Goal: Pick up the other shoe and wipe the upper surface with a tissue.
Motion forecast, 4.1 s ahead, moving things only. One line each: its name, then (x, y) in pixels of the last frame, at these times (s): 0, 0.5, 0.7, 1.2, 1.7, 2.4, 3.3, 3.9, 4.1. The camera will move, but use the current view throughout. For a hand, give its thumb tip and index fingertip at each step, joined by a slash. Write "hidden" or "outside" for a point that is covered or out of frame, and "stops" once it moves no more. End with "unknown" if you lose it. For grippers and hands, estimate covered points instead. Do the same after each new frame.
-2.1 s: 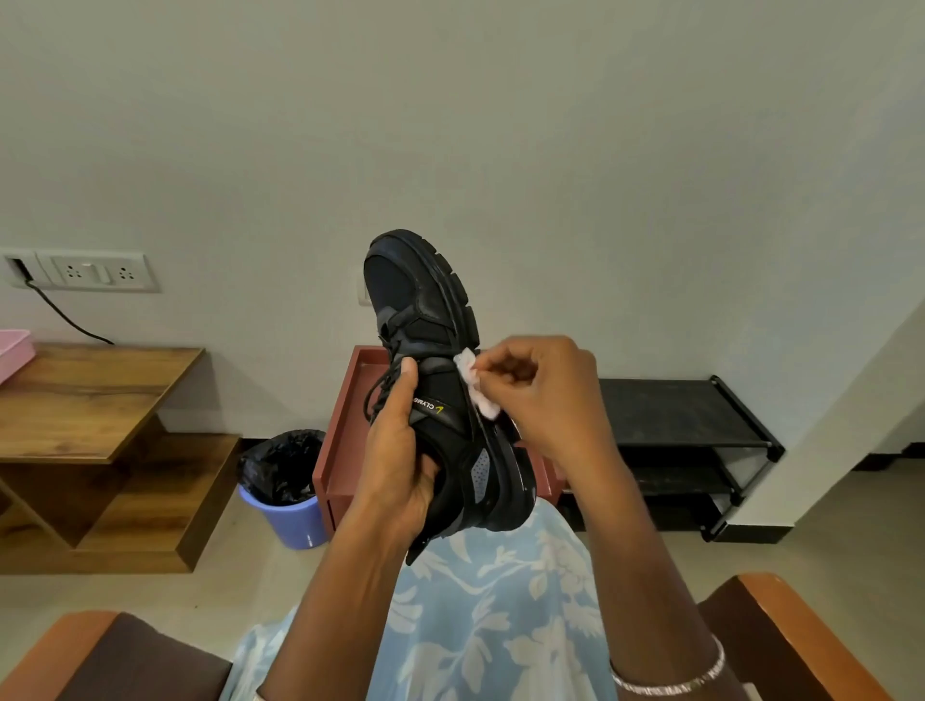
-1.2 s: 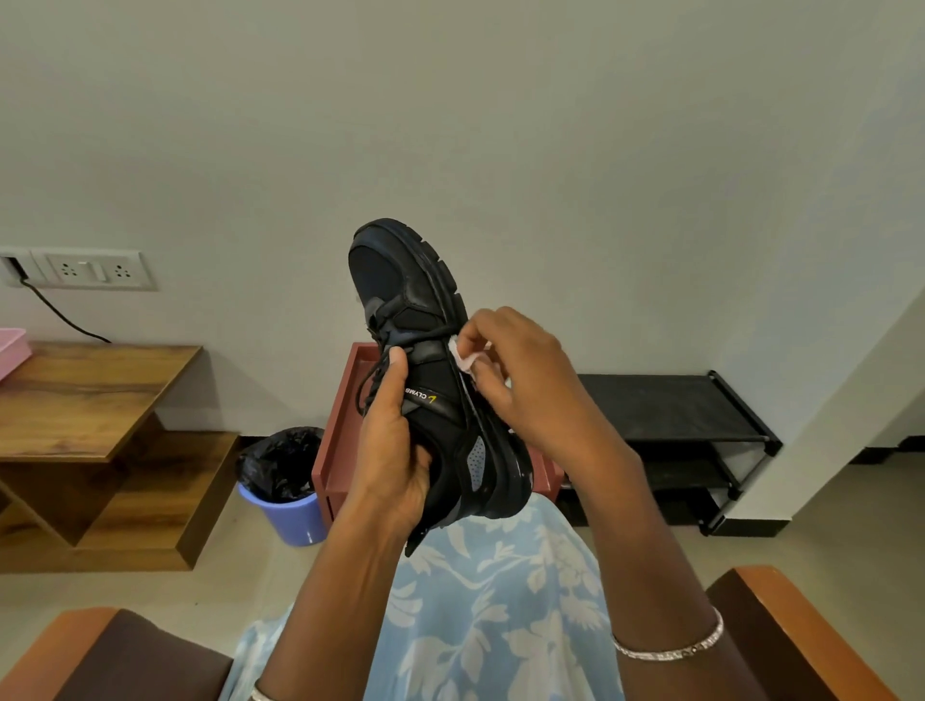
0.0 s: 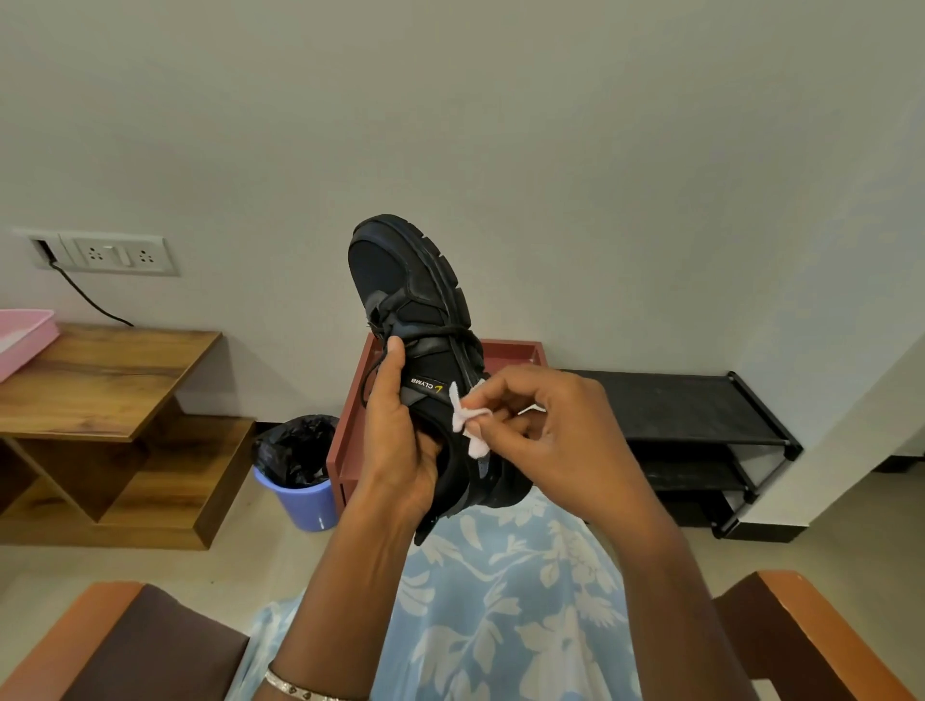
black sneaker: (431, 364) (432, 361) (435, 352) (433, 349) (430, 354) (437, 357) (405, 363) (386, 354) (382, 350)
white tissue: (468, 419) (444, 431) (462, 373) (464, 370) (462, 390) (473, 355) (488, 448) (417, 393) (450, 364)
left hand: (404, 340)/(467, 344) (396, 338)/(462, 341) (424, 344)/(477, 344) (447, 358)/(489, 362) (431, 351)/(475, 354) (435, 354)/(470, 345) (401, 352)/(429, 346) (424, 345)/(456, 370) (424, 345)/(461, 350)
right hand: (469, 421)/(463, 404) (439, 449)/(424, 435) (461, 381)/(453, 363) (463, 377)/(457, 359) (461, 393)/(460, 373) (472, 359)/(470, 340) (502, 457)/(488, 444) (429, 400)/(412, 383) (455, 371)/(447, 361)

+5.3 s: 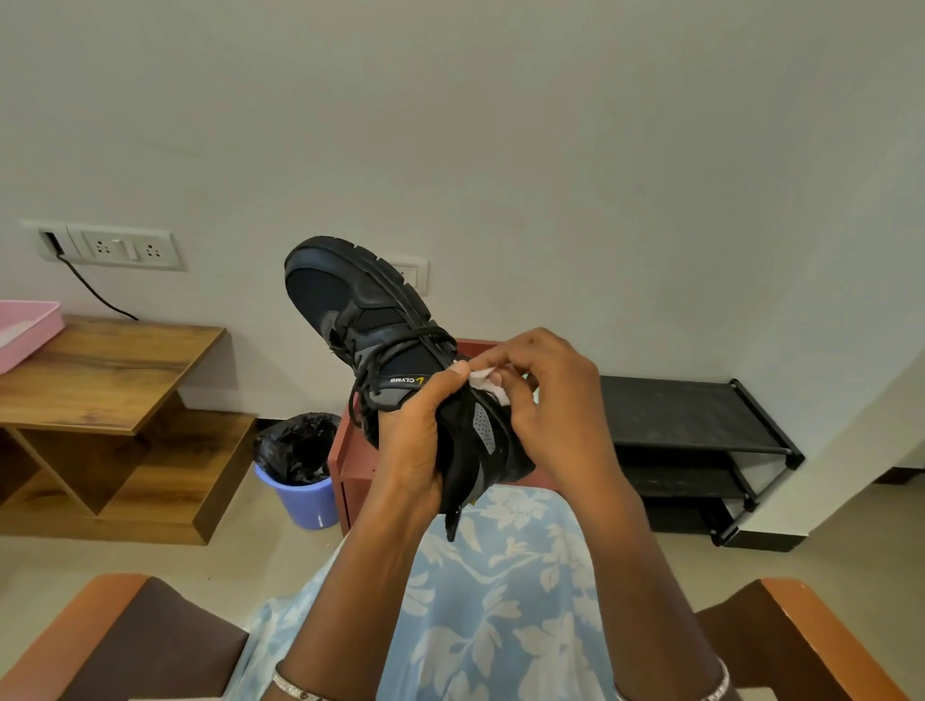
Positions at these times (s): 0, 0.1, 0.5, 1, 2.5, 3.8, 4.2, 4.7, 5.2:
black sneaker: (408, 361) (404, 360) (368, 357) (370, 360) (407, 365) (413, 369) (405, 376) (406, 383) (380, 367)
white tissue: (487, 383) (491, 393) (504, 422) (424, 423) (441, 341) (468, 396) (496, 409) (446, 387) (457, 408)
left hand: (473, 369)/(475, 366) (463, 366)/(465, 365) (426, 349)/(430, 354) (422, 350)/(426, 360) (438, 352)/(478, 353) (404, 340)/(462, 357) (414, 343)/(448, 358) (421, 346)/(463, 367) (435, 350)/(463, 366)
right hand: (500, 372)/(474, 365) (513, 395)/(487, 388) (522, 422)/(501, 411) (440, 422)/(427, 410) (449, 349)/(439, 333) (481, 392)/(462, 377) (512, 423)/(504, 398) (466, 400)/(445, 381) (480, 434)/(460, 407)

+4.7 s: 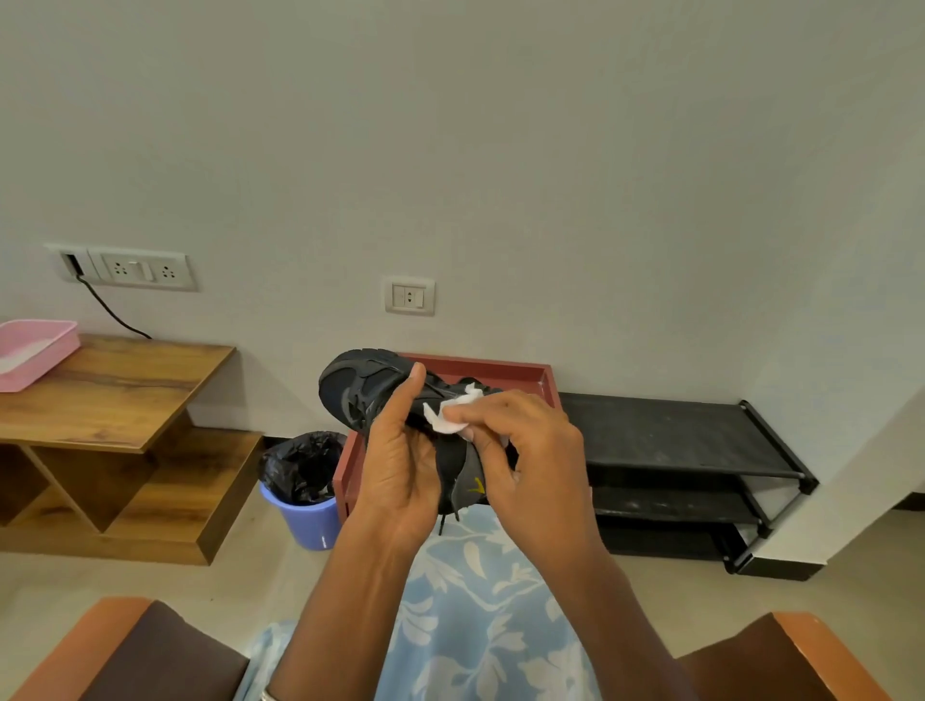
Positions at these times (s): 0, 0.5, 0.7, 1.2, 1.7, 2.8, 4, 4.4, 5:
black sneaker: (412, 408) (386, 391) (384, 392) (375, 394) (373, 391) (375, 380) (392, 404) (397, 404) (387, 404)
white tissue: (451, 412) (462, 433) (455, 428) (435, 448) (448, 437) (464, 419) (486, 448) (473, 411) (423, 431)
left hand: (427, 371)/(467, 391) (440, 374)/(467, 391) (445, 376)/(475, 397) (436, 369)/(445, 405) (434, 371)/(445, 404) (417, 366)/(436, 381) (399, 365)/(421, 385) (403, 359)/(422, 381) (378, 354)/(440, 383)
right hand: (471, 424)/(450, 406) (484, 460)/(465, 432) (479, 438)/(461, 419) (458, 451)/(435, 430) (462, 437)/(450, 421) (480, 432)/(466, 424) (494, 446)/(497, 427) (487, 413)/(486, 407) (439, 431)/(431, 414)

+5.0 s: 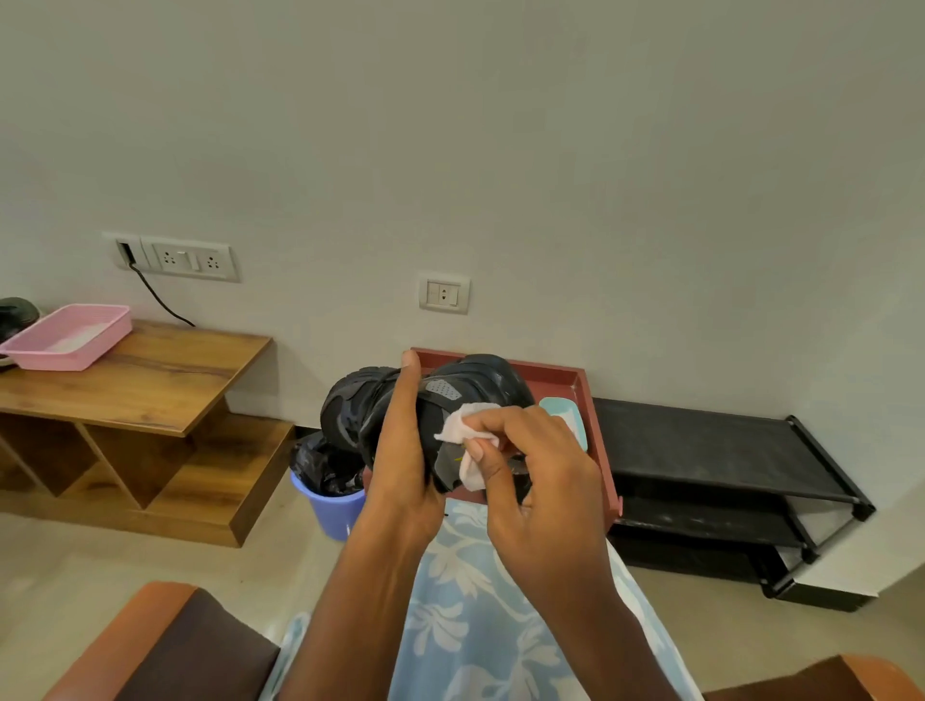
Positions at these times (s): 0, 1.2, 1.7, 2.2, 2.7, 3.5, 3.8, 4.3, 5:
black sneaker: (428, 405) (385, 404) (428, 403) (438, 405) (454, 399) (452, 414) (448, 420) (424, 414) (431, 401)
white tissue: (467, 435) (462, 421) (480, 415) (504, 443) (522, 438) (531, 403) (535, 449) (477, 413) (483, 478)
left hand: (422, 353)/(482, 385) (405, 363)/(480, 422) (406, 358)/(465, 398) (420, 351)/(482, 380) (435, 348)/(498, 374) (428, 348)/(481, 381) (414, 350)/(470, 384) (445, 369)/(512, 402) (387, 346)/(493, 369)
right hand: (483, 436)/(475, 417) (469, 396)/(457, 383) (507, 426)/(485, 395) (524, 441)/(500, 411) (558, 443)/(528, 419) (556, 399)/(537, 379) (567, 450)/(556, 424) (509, 427)/(494, 401) (489, 479)/(492, 463)

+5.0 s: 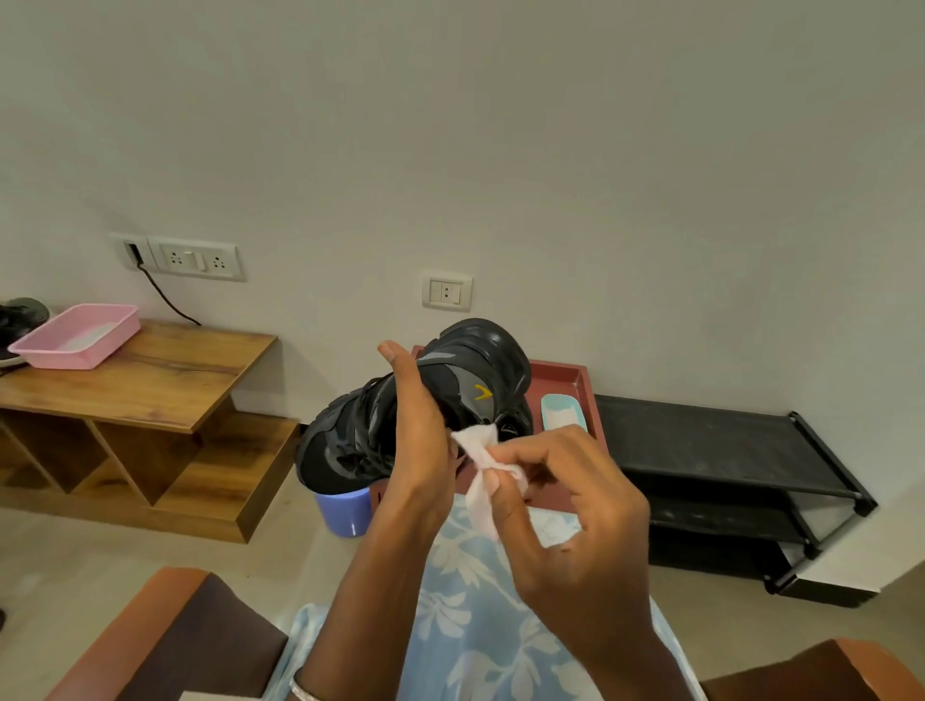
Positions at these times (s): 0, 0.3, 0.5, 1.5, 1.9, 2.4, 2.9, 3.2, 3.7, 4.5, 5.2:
black sneaker: (434, 393) (402, 415) (399, 418) (487, 372) (499, 375) (479, 390) (472, 405) (476, 401) (481, 392) (477, 397) (496, 395)
white tissue: (484, 465) (465, 374) (466, 378) (470, 396) (470, 390) (501, 418) (479, 390) (501, 385) (523, 399) (529, 365) (540, 351)
left hand: (391, 339)/(494, 362) (429, 348)/(513, 374) (433, 346)/(530, 372) (409, 335)/(527, 357) (422, 338)/(513, 387) (385, 334)/(490, 350) (389, 334)/(493, 352) (387, 333)/(495, 336) (386, 331)/(487, 344) (408, 328)/(493, 348) (448, 314)/(518, 339)
right hand: (490, 466)/(493, 452) (483, 417)/(487, 384) unknown

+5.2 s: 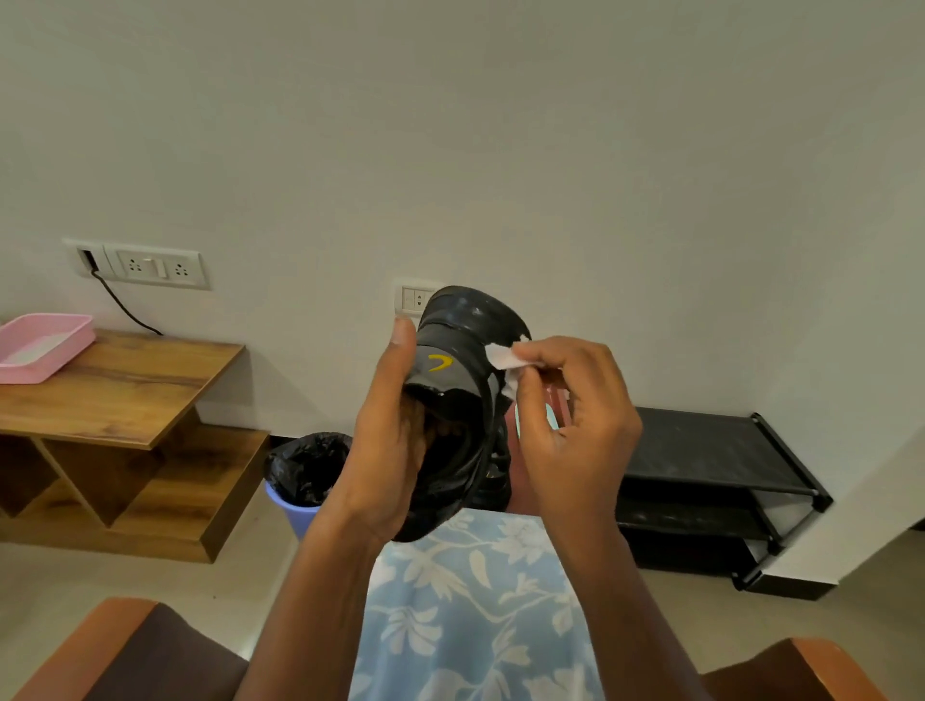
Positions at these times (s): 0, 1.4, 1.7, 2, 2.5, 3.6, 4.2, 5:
black sneaker: (460, 408) (455, 455) (453, 455) (436, 444) (454, 438) (449, 472) (451, 462) (449, 465)
white tissue: (504, 361) (472, 364) (463, 371) (417, 419) (415, 465) (476, 430) (470, 424) (459, 395)
left hand: (408, 326)/(483, 350) (366, 342)/(455, 345) (358, 342)/(458, 349) (348, 344)/(459, 362) (314, 340)/(429, 347) (305, 347)/(403, 347) (320, 343)/(405, 348) (337, 347)/(414, 354)
right hand: (531, 367)/(524, 352) (503, 400)/(484, 377) (493, 392)/(475, 371) (449, 433)/(426, 413) (436, 477)/(430, 465) (497, 435)/(489, 422) (491, 454)/(482, 425) (471, 412)/(467, 400)

